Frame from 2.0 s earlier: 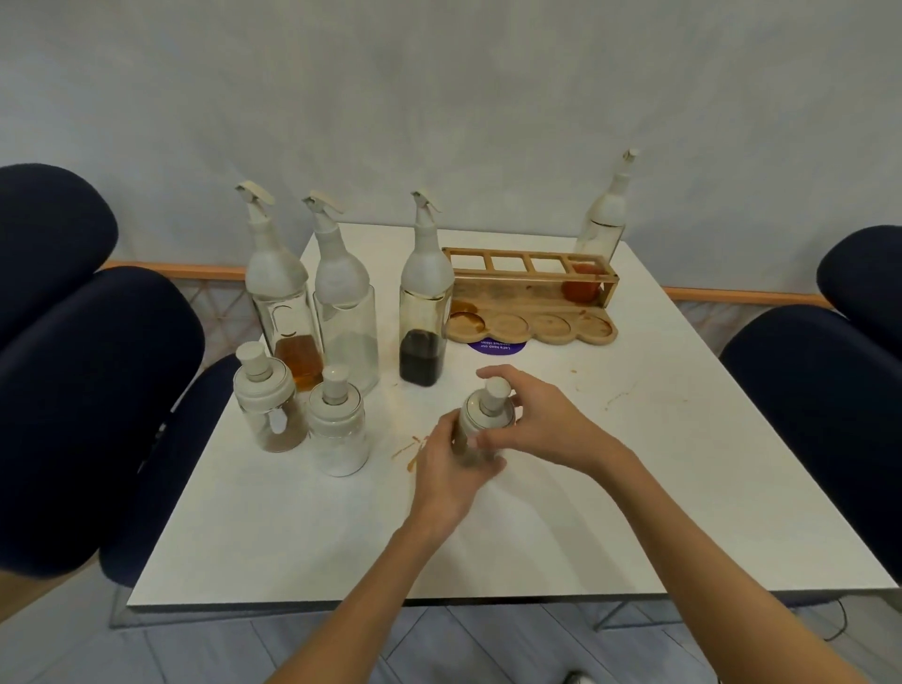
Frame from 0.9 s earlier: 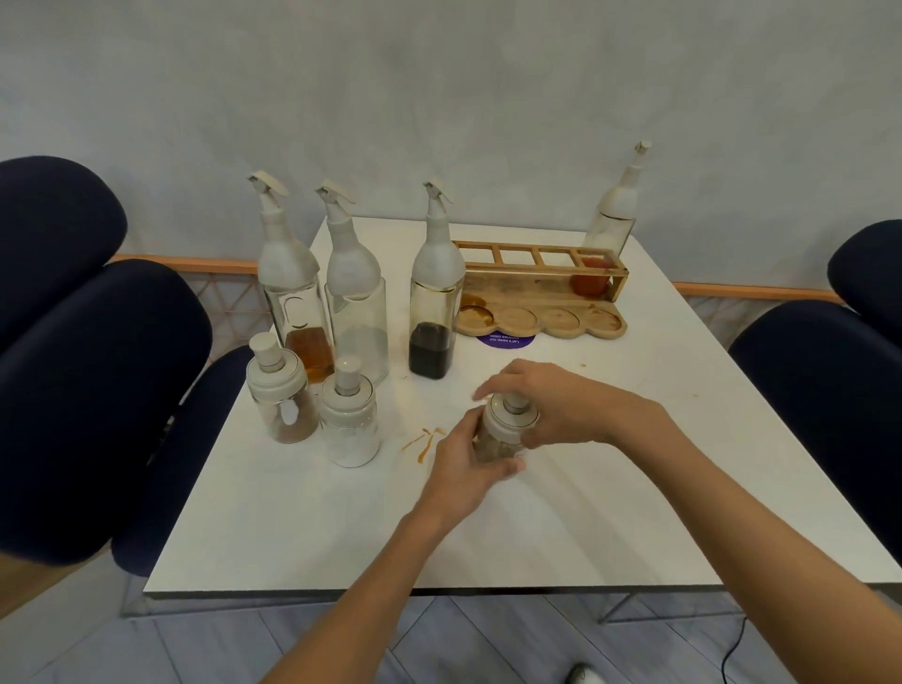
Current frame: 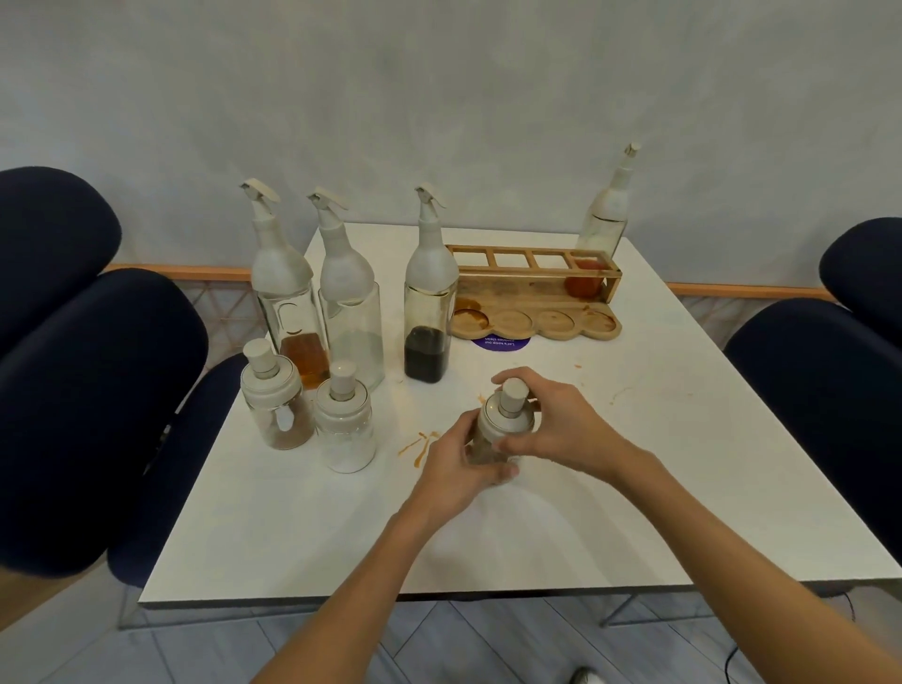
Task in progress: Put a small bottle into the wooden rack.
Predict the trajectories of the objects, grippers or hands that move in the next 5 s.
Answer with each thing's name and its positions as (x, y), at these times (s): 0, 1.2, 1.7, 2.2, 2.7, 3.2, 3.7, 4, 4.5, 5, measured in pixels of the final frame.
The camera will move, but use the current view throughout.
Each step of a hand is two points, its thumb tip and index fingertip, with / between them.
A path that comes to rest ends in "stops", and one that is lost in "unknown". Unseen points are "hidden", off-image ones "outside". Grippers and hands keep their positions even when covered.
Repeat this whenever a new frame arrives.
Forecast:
small jar of grey-brown pepper: (502, 426) (508, 434) (500, 432) (525, 430) (539, 398) (608, 316) (624, 272) (616, 285) (609, 291) (609, 292)
left hand: (521, 465)/(499, 414) (523, 479)/(502, 416) (516, 482)/(504, 419) (550, 467)/(550, 435) (575, 431)/(530, 383) (627, 353)/(592, 306) (635, 295)/(612, 259) (622, 310)/(614, 271) (616, 318)/(599, 283) (615, 318)/(596, 282)
right hand: (490, 443)/(490, 380) (552, 455)/(527, 390) (487, 457)/(500, 396) (497, 398)/(495, 383) (509, 364)/(513, 352) (591, 311)/(597, 289) (614, 268)/(628, 242) (605, 285)/(617, 261) (598, 292)/(610, 269) (598, 292)/(609, 272)

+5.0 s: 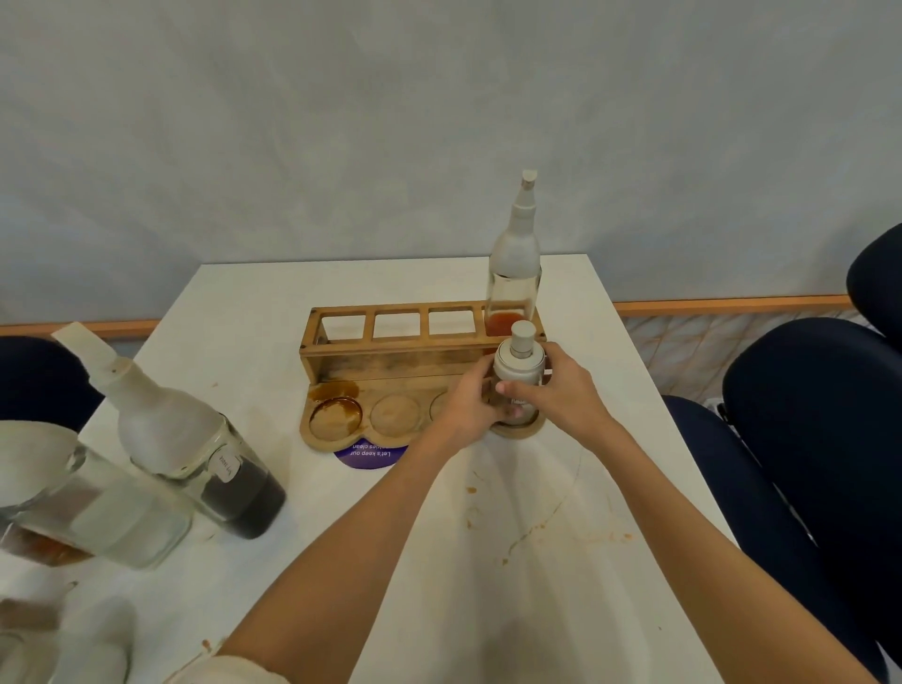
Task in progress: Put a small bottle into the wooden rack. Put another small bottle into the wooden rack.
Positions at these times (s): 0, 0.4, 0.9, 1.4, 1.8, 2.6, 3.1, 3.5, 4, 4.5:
small jar of white powder: (70, 656) (70, 656) (70, 656) (70, 656) (74, 655) (284, 665) (296, 659) (280, 675) (288, 676) (293, 669)
left hand: (524, 415)/(507, 356) (486, 394)/(479, 349) (305, 524)/(310, 474) outside outside outside/(252, 658) outside/(265, 643) outside/(258, 620) outside/(275, 645) outside/(276, 645)
right hand: (495, 384)/(520, 345) (530, 355)/(543, 314) (339, 446)/(324, 415) (88, 675)/(85, 637) outside/(63, 623) outside/(226, 655) outside/(223, 649) outside/(172, 621) outside/(232, 579) outside/(249, 640)

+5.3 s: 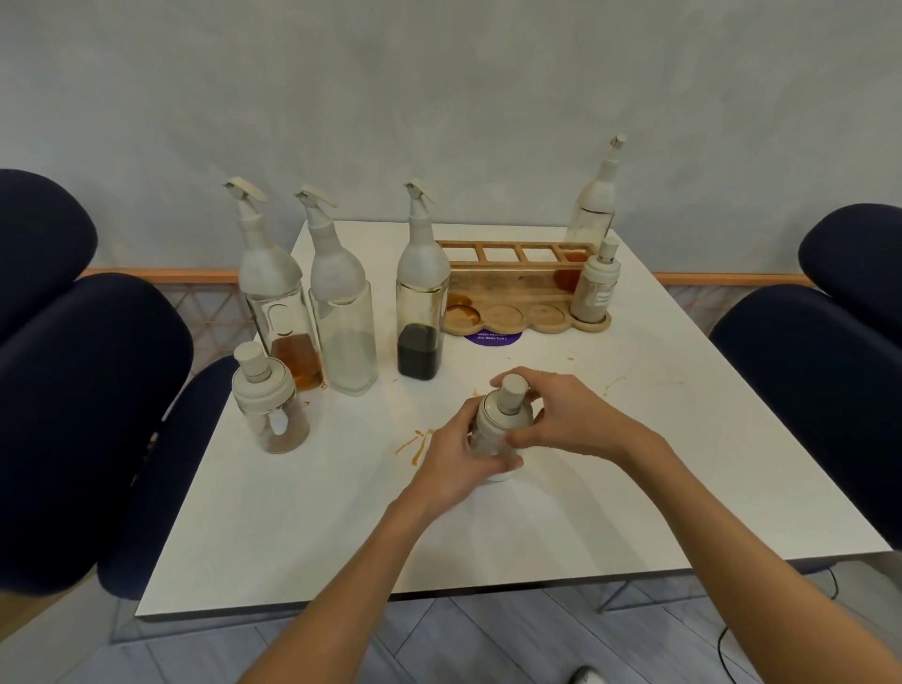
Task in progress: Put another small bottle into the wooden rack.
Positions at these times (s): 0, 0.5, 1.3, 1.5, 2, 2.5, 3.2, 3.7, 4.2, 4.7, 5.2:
small jar of white powder: (500, 424) (499, 427) (501, 426) (505, 421) (509, 403) (536, 384) (593, 277) (553, 275) (556, 286) stops
left hand: (524, 456)/(501, 399) (522, 458)/(499, 400) (533, 442)/(495, 366) (544, 421)/(506, 380) (549, 383)/(533, 361) (582, 354)/(565, 330) (616, 285)/(585, 251) (576, 281)/(543, 254) (570, 298)/(550, 265) (568, 305)/(542, 268) (555, 315)/(542, 274)
right hand: (497, 436)/(490, 383) (504, 399)/(481, 372) (528, 461)/(527, 396) (465, 457)/(490, 413) (474, 441)/(486, 388) (504, 426)/(501, 373) (566, 303)/(579, 262) (560, 308)/(557, 284) (563, 315)/(559, 296) (564, 316)/(560, 294) (560, 313)/(565, 290)

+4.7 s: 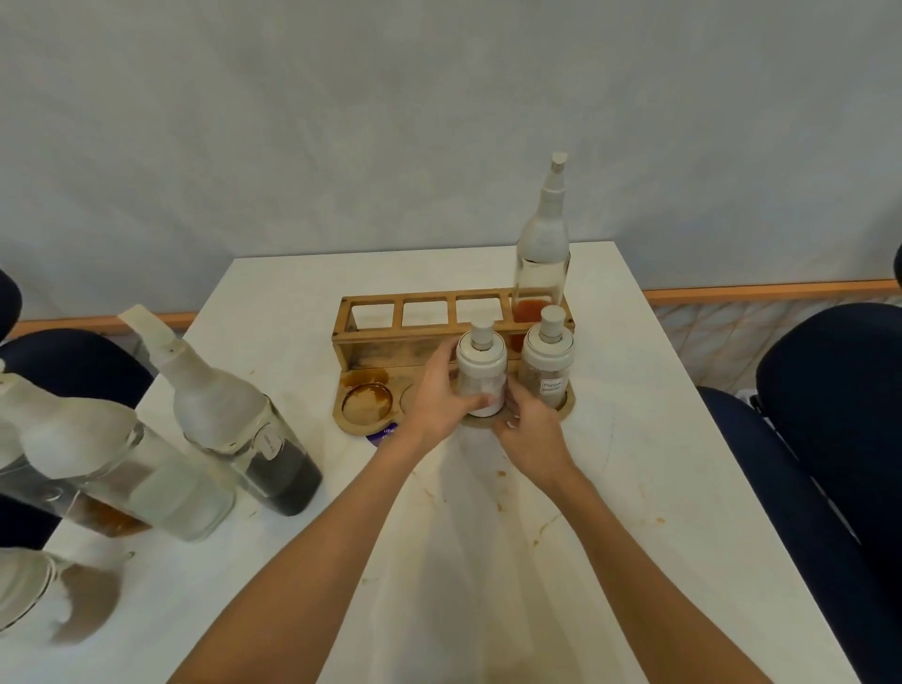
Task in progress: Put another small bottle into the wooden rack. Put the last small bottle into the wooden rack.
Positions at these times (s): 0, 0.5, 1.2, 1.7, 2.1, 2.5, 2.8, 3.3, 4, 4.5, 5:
small jar of brown spice with spoon: (45, 595) (45, 595) (45, 595) (45, 595) (45, 595) (45, 595) (45, 595) (48, 585) (95, 639) (77, 653) (83, 654)
left hand: (498, 398)/(468, 340) (483, 408)/(473, 345) (485, 379)/(482, 330) (484, 389)/(467, 331) (450, 444)/(448, 405) (290, 586)/(305, 536) outside (53, 655)/(29, 582) (148, 680)/(120, 607) outside/(126, 620) outside/(141, 609)
right hand: (492, 414)/(491, 377) (488, 407)/(500, 370) (487, 403)/(499, 372) (494, 417)/(496, 379) (496, 457)/(482, 435) (355, 539)/(343, 519) (165, 619)/(153, 595) (36, 645)/(71, 549) outside/(68, 590) outside/(20, 636) outside/(6, 621)

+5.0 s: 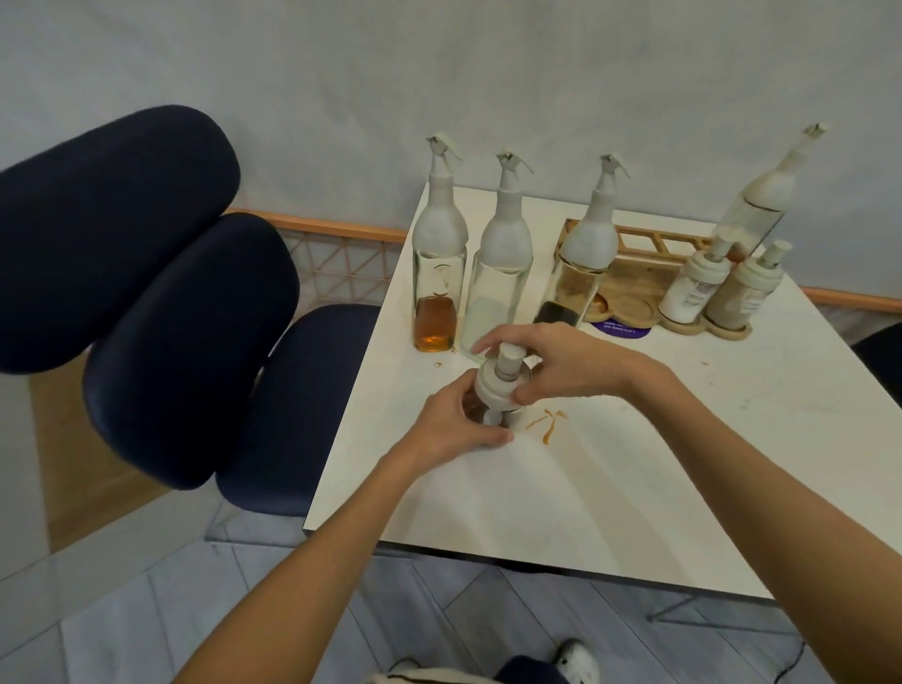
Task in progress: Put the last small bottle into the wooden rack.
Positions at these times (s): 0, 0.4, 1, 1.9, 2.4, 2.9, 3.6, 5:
small jar of brown spice with spoon: (498, 388) (497, 386) (495, 384) (510, 394) (530, 394) (597, 351) (706, 264) (670, 272)
left hand: (517, 436)/(503, 381) (516, 435)/(505, 381) (506, 430)/(501, 368) (515, 451)/(543, 405) (556, 441)/(527, 390) (611, 397)/(583, 346) (721, 283)/(688, 242) (667, 283)/(659, 249)
right hand: (502, 396)/(475, 347) (498, 403)/(483, 350) (508, 405)/(490, 345) (477, 376)/(477, 341) (496, 372)/(505, 355) (612, 305)/(594, 302) (706, 260)/(717, 225) (687, 250)/(680, 218)

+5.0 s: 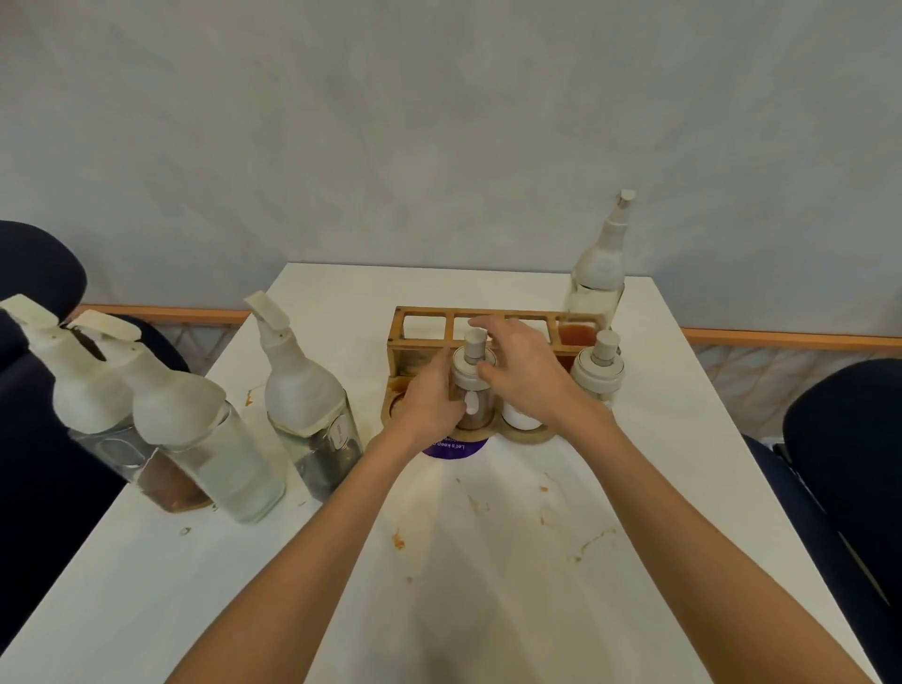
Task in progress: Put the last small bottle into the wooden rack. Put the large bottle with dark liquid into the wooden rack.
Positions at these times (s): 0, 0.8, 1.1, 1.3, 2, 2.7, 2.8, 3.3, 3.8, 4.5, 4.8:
large bottle with dark liquid: (310, 412) (310, 412) (308, 415) (310, 435) (476, 535) stops
left hand: (471, 398)/(466, 351) (244, 420)/(212, 370) (275, 508)/(257, 451) (289, 531)/(265, 463) (511, 604)/(472, 500) (508, 597)/(476, 508) (509, 595)/(478, 514) (511, 597)/(474, 515) (510, 599)/(474, 505) (507, 604)/(472, 507) (508, 599)/(478, 501)
right hand: (479, 360)/(471, 318) (314, 392)/(340, 329) (266, 445)/(318, 378) (281, 449)/(335, 387) (415, 571)/(466, 485) (479, 525)/(471, 460) (477, 559)/(459, 466) (466, 561)/(453, 475) (446, 553)/(466, 465) (421, 547)/(459, 475) (425, 565)/(466, 467)

